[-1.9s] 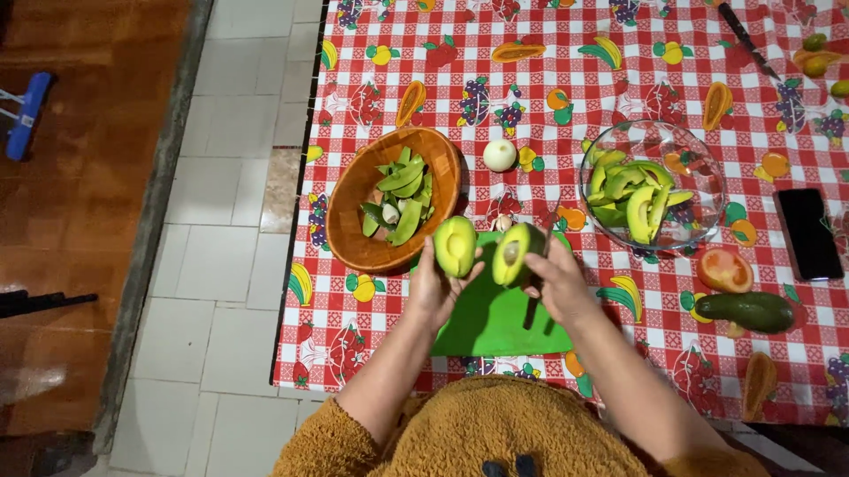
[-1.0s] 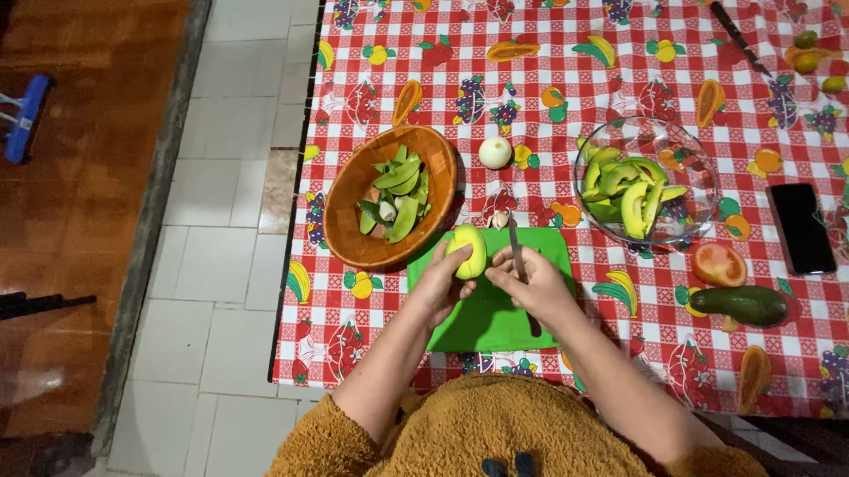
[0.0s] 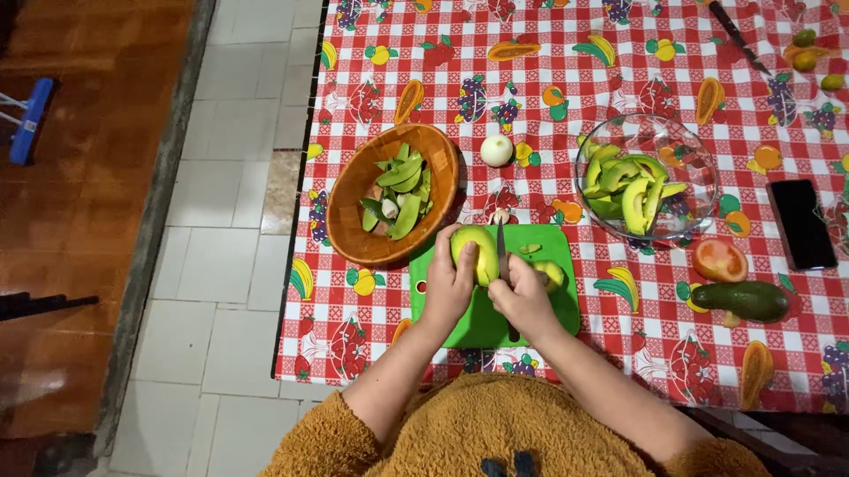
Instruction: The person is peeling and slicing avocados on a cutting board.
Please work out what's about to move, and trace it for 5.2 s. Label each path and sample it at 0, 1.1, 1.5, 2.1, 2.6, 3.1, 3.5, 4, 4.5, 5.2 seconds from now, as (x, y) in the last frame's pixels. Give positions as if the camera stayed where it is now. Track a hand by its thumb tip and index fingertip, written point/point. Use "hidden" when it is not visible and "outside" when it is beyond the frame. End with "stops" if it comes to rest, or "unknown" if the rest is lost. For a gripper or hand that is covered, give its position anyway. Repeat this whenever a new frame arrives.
dark-handled paring knife: (505, 276) (510, 278) (511, 274) (520, 278) (514, 290) (516, 292) (517, 288) (517, 271) (434, 199) (473, 250)
avocado half without pit: (475, 253) (467, 272) (461, 267) (464, 276) (466, 289) (472, 296) (471, 299) (459, 296) (420, 266) (462, 280)
left hand: (470, 244)/(462, 228) (479, 263)/(470, 255) (463, 252)/(463, 253) (472, 273)/(468, 265) (478, 295)/(467, 277) (484, 315)/(468, 283) (482, 318)/(464, 286) (470, 307)/(461, 280) (410, 251)/(426, 236) (472, 293)/(468, 261)
right hand: (491, 283)/(486, 271) (492, 289)/(485, 273) (492, 284)/(485, 271) (497, 287)/(490, 272) (500, 291)/(492, 275) (501, 294)/(493, 279) (498, 292)/(490, 283) (499, 272)/(495, 266) (431, 224)/(434, 161) (464, 316)/(474, 258)

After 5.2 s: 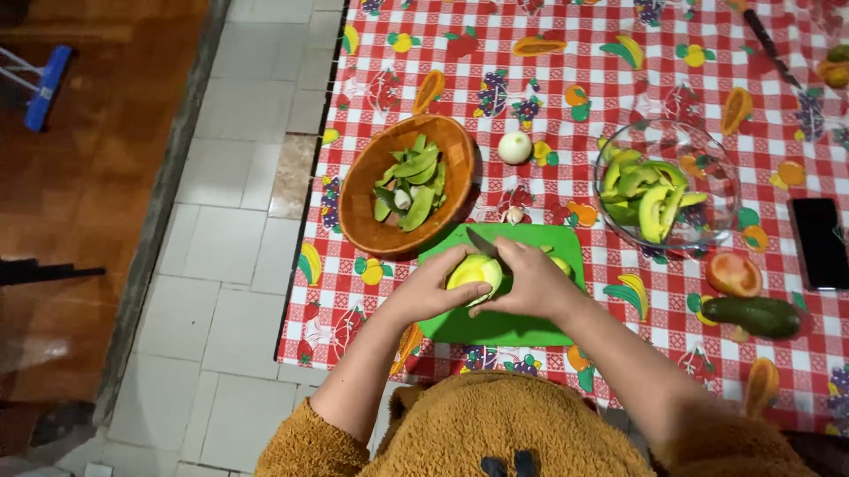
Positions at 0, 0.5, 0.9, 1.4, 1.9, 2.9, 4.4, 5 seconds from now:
dark-handled paring knife: (488, 248) (505, 273) (496, 287) (487, 279) (536, 260) (534, 286) (512, 210) (534, 282)
avocado half without pit: (475, 277) (487, 258) (478, 263) (471, 254) (482, 280) (499, 292) (455, 263) (478, 267)
left hand: (485, 291)/(482, 259) (498, 264)/(485, 240) (462, 245)/(496, 247) (469, 241)/(476, 235) (496, 282)/(486, 261) (506, 315)/(507, 284) (458, 259)/(465, 247) (482, 246)/(489, 241)
right hand: (474, 313)/(488, 256) (485, 291)/(494, 276) (465, 301)/(478, 291) (479, 291)/(495, 305) (514, 277)/(520, 269) (522, 301)/(513, 286) (475, 208)/(487, 169) (515, 239)/(514, 239)

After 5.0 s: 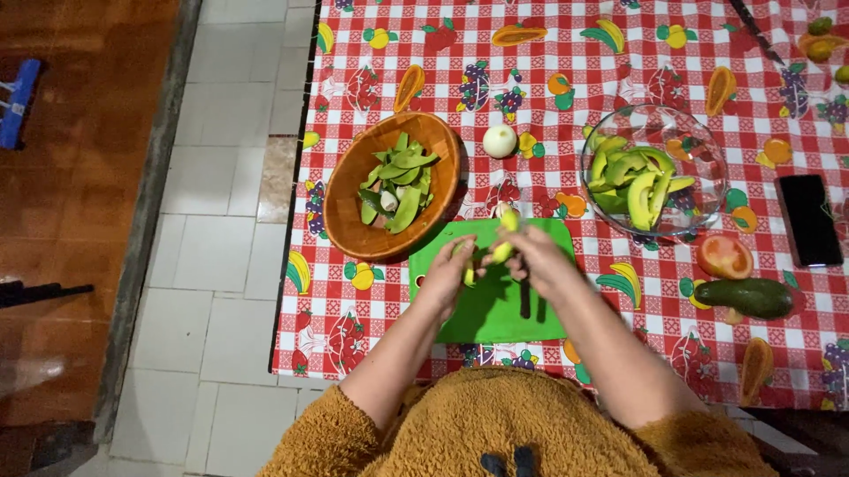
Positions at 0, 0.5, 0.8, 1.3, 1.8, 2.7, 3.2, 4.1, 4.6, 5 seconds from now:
dark-handled paring knife: (523, 276) (634, 218) (528, 243) (499, 252) (488, 263) (484, 276) (479, 293) (502, 259) (491, 185) (499, 238)
avocado half without pit: (467, 264) (467, 265) (468, 274) (468, 276) (471, 275) (463, 283) (465, 280) (421, 238) (427, 234) (452, 229)
left hand: (470, 242)/(477, 237) (466, 247)/(473, 255) (466, 241)/(486, 257) (464, 239)/(486, 284) (464, 239)/(481, 278) (467, 241)/(489, 276) (464, 239)/(485, 259) (398, 205)/(437, 210) (380, 218)/(415, 204) (404, 214)/(443, 196)
right hand: (502, 233)/(501, 233) (616, 195)/(626, 189) (510, 261)/(505, 233) (483, 281)/(482, 255) (475, 292)/(483, 268) (469, 299)/(478, 272) (468, 290)/(474, 273) (485, 265)/(490, 246) (457, 192)/(473, 144) (462, 232)/(465, 216)

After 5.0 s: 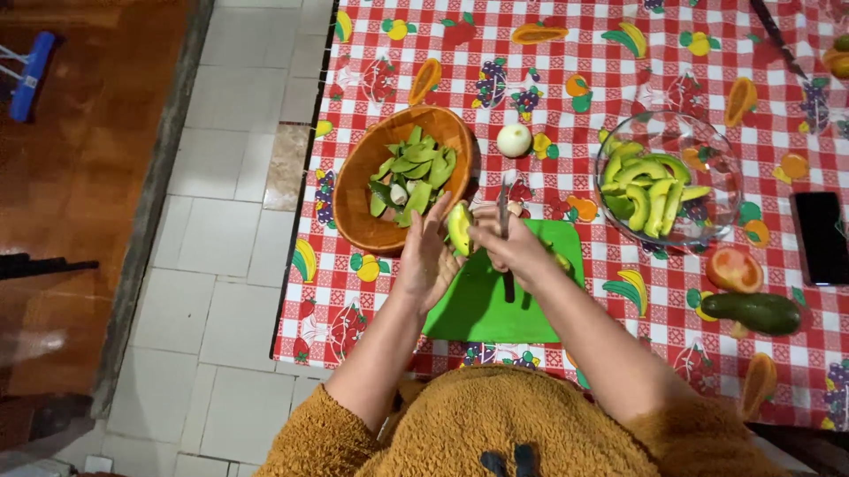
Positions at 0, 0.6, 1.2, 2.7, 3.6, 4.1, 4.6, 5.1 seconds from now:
dark-handled paring knife: (505, 238) (530, 239) (566, 268) (569, 265) (543, 239) (535, 236) (514, 243) (487, 269)
avocado half without pit: (459, 228) (473, 237) (467, 238) hidden hidden hidden hidden hidden
avocado half with pit: (561, 264) (561, 264) (561, 264) (562, 269) (520, 259) (507, 254) (482, 242) (460, 230)
left hand: (412, 211)/(451, 194) (462, 224)/(461, 201) (438, 218)/(459, 202) (538, 293)/(542, 248) (524, 303)/(520, 217) (520, 293)/(506, 214) (519, 266)/(480, 206) (487, 241)/(454, 204)
right hand: (469, 231)/(472, 215) (500, 236)/(497, 234) (601, 241)/(558, 248) (543, 297)/(572, 283) (503, 278)/(546, 240) (497, 277)/(540, 239) (491, 263)/(506, 238) (473, 267)/(480, 245)

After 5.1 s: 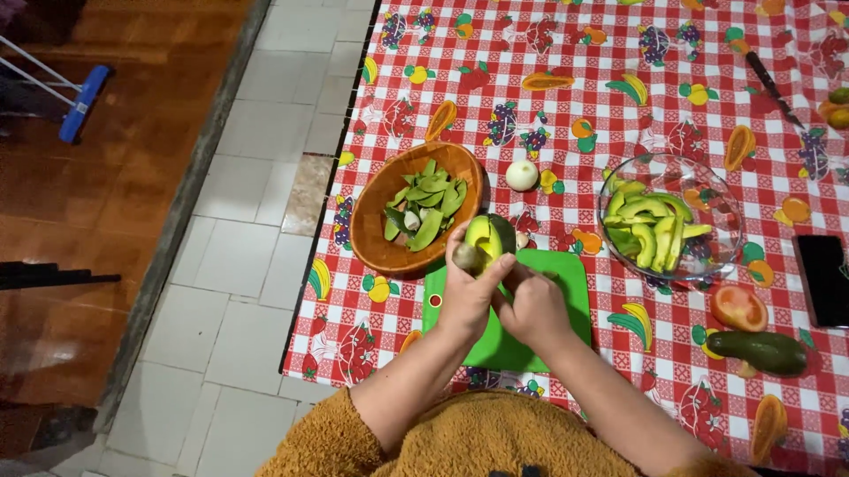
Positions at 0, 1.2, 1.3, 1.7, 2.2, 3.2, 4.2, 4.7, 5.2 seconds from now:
dark-handled paring knife: (504, 289) hidden hidden hidden (534, 288) (563, 281) (552, 299) (538, 330) (553, 313)
avocado half with pit: (487, 242) (471, 276) (475, 278) (483, 273) (505, 285) (496, 299) stops
avocado wedge: hidden hidden hidden hidden hidden (518, 269) (522, 287) (524, 300) (468, 241)
left hand: (507, 260)/(476, 224) (438, 241)/(492, 239) (455, 250)/(493, 246) (479, 255)/(487, 247) (516, 273)/(512, 260) (523, 284)/(520, 253) (533, 316)/(532, 262) (537, 318)/(546, 280) (465, 234)/(483, 237)
right hand: (490, 286)/(498, 266) (477, 309)/(485, 302) (479, 309)/(479, 307) (505, 295)/(510, 326) (508, 286)/(516, 270) (542, 269)/(540, 265) (529, 283)/(528, 275) (516, 290)/(518, 268) (530, 293)/(536, 281)

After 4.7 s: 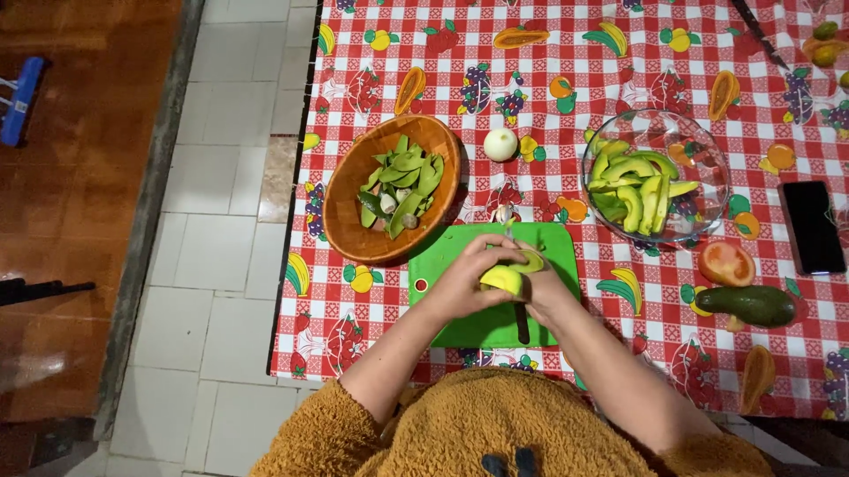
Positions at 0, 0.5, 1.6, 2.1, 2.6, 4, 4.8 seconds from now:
dark-handled paring knife: (520, 307) (535, 288) (457, 240) (464, 161) (483, 240) (516, 246) (536, 250)
avocado half with pit: (472, 285) (472, 285) (472, 285) (472, 285) (472, 285) (488, 265) (508, 255)
avocado wedge: (503, 280) (441, 225) (432, 231) (384, 227) (442, 227) hidden hidden
left hand: (516, 299)/(522, 259) (438, 218)/(457, 219) (428, 226)/(441, 226) (379, 219)/(392, 224) (440, 232)/(445, 222) (490, 269)/(498, 242) (529, 283)/(522, 225)
right hand: (495, 270)/(496, 246) (511, 270)/(516, 258) (446, 253)/(454, 248) (445, 176)/(482, 185) (456, 220)/(452, 216) (501, 279)/(528, 252) (511, 265)/(527, 249)

